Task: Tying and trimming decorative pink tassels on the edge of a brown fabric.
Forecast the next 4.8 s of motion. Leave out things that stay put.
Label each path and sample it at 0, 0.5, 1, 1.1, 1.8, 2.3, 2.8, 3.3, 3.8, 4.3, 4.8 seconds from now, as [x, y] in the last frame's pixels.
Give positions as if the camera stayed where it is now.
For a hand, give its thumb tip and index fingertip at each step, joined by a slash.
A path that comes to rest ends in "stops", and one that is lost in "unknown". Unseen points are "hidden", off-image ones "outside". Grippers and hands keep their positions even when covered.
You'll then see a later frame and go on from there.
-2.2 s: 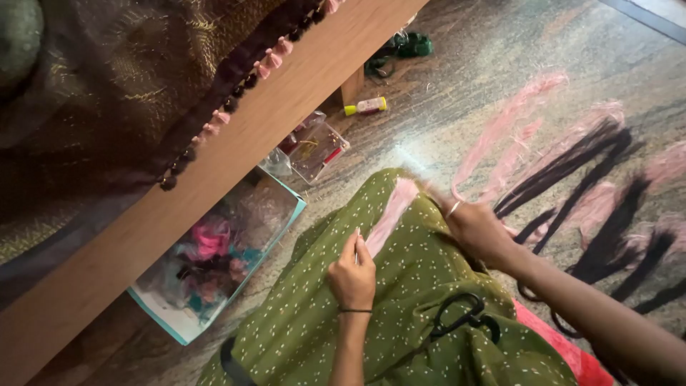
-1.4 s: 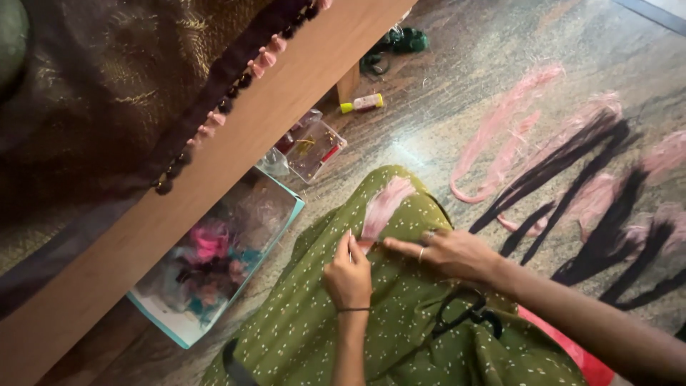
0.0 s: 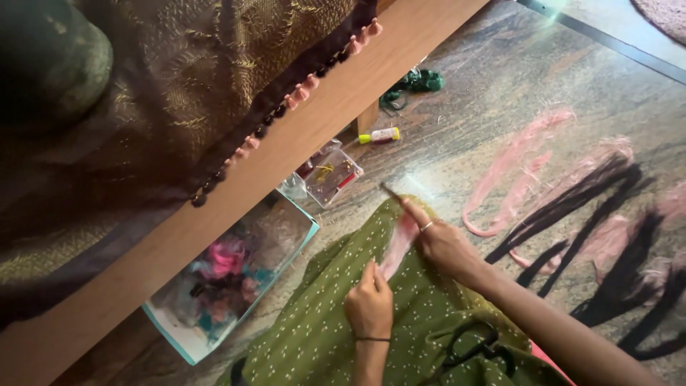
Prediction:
pink thread bundle: [398, 246] [393, 247] [394, 247] [393, 247] [394, 252] [397, 251] [426, 205] [432, 198] [421, 242] [408, 253] [410, 260]
brown comb: [399, 199] [416, 221] [458, 186] [411, 266] [429, 223] [491, 209] [501, 220] [494, 199] [449, 213] [447, 213] [455, 219]
thin metal needle: hidden hidden hidden hidden hidden [363, 284] [427, 151] hidden hidden hidden hidden
left hand: [376, 269]/[374, 261] [366, 274]/[363, 267] [362, 277]/[360, 271] [361, 274]/[360, 268] [361, 278]/[359, 271] [364, 275]/[362, 271] [429, 162]/[440, 162] [412, 226]/[421, 222] [392, 273]/[399, 262] [371, 278]/[371, 267] [375, 285]/[367, 268]
right hand: [420, 232]/[409, 199] [424, 235]/[407, 209] [468, 219]/[465, 189] [444, 274]/[402, 263] [451, 257]/[430, 227] [498, 213]/[490, 199] [499, 215]/[501, 217] [493, 215]/[490, 214] [452, 238]/[454, 239] [458, 232]/[452, 223] [459, 239]/[460, 234]

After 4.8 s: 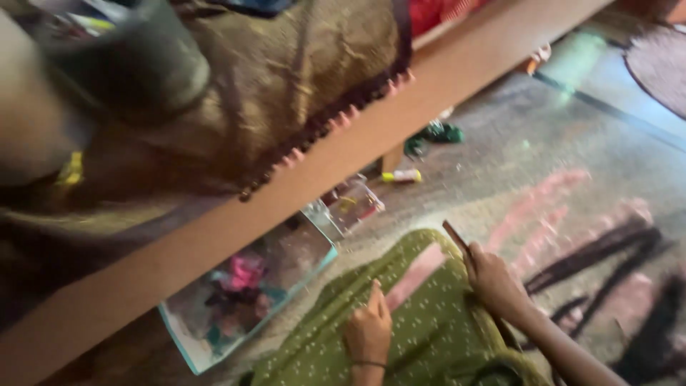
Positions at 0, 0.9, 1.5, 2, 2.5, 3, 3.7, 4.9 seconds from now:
pink thread bundle: [414, 277] [405, 291] [409, 291] [403, 300] [329, 284] [281, 255] [265, 254] [238, 264]
brown comb: [458, 241] [452, 263] [451, 259] hidden hidden hidden hidden hidden
left hand: [379, 297]/[373, 281] [369, 309]/[363, 294] [371, 311]/[365, 297] [362, 295]/[359, 293] [293, 261]/[293, 258] [219, 220]/[228, 229] [217, 226]/[228, 233] [198, 208]/[230, 229]
right hand: [461, 259]/[462, 256] [458, 292]/[453, 272] [459, 286]/[460, 278] [451, 317]/[449, 310] [302, 252]/[297, 243] [254, 226]/[251, 223] [238, 226]/[233, 231] [214, 230]/[209, 226]

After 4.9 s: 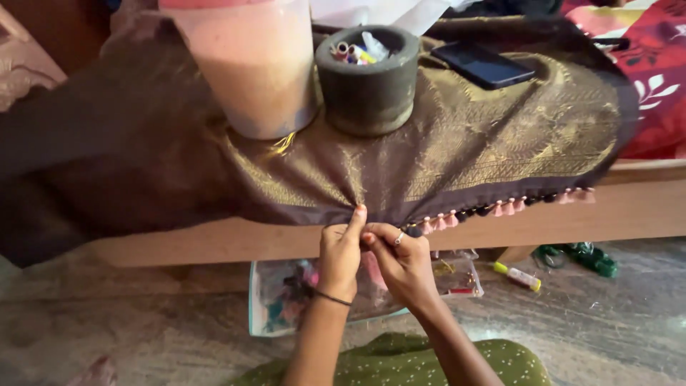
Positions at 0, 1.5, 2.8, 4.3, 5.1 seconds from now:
pink thread bundle: [372, 268] [392, 273] [382, 242] [376, 255] [376, 247]
left hand: [361, 209]/[372, 236] [381, 238]/[391, 240] [375, 234]/[366, 223] [377, 228]/[382, 246] [370, 223]/[378, 234]
right hand: [370, 234]/[366, 227] [390, 206]/[389, 207] [478, 178]/[481, 175] outside [417, 250]/[406, 238]

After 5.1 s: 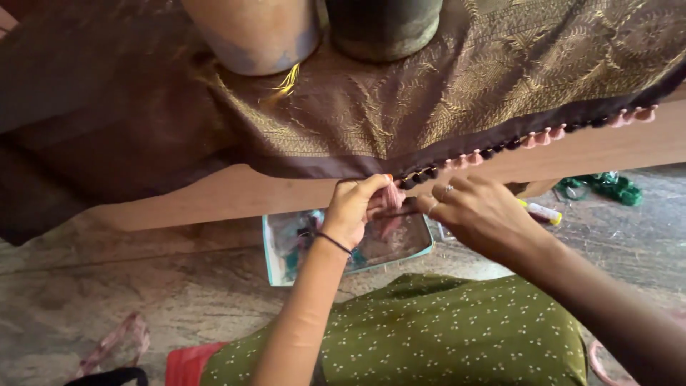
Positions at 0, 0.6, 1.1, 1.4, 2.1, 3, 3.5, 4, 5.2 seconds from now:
pink thread bundle: [390, 200] [396, 207] [401, 215] [393, 205] [398, 224] [394, 222] [396, 216] [399, 210] [410, 217]
brown comb: [413, 208] [459, 215] [464, 235] hidden hidden hidden hidden hidden hidden
left hand: [382, 174]/[391, 186] [393, 172]/[402, 196] [394, 180]/[405, 195] [396, 194]/[403, 195] [394, 199]/[398, 198] [399, 190]/[406, 195] [391, 193]/[381, 194] [402, 189]/[402, 200] [403, 181]/[417, 195]
right hand: [439, 202]/[425, 188] [443, 211]/[437, 192] [438, 229]/[425, 223] [437, 268]/[422, 255] [402, 209]/[388, 199] [420, 208]/[426, 191] [299, 94]/[288, 79] [375, 97]/[376, 99] unknown

